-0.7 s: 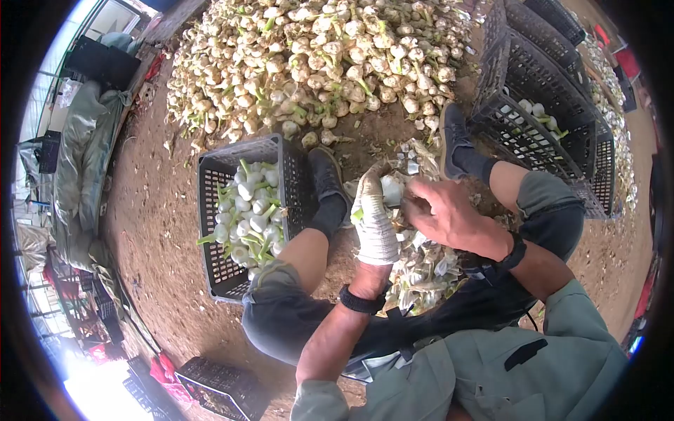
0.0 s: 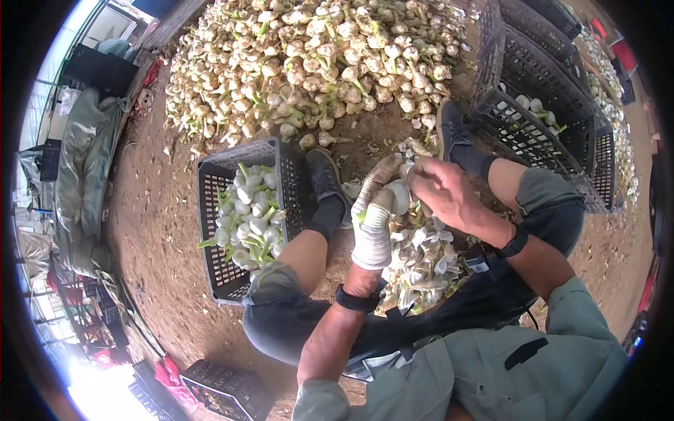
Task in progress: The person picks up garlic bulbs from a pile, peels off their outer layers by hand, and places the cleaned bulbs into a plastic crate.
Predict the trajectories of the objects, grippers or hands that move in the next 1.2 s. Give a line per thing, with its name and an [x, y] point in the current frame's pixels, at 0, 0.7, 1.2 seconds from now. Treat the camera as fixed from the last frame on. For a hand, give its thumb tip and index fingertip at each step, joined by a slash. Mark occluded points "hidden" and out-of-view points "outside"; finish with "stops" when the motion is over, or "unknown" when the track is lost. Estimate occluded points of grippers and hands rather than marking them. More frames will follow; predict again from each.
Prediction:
left hand: [391, 191]/[392, 162] [382, 183]/[390, 172] [380, 188]/[387, 176]
right hand: [410, 184]/[412, 184] [415, 184]/[421, 177] [414, 184]/[431, 183]

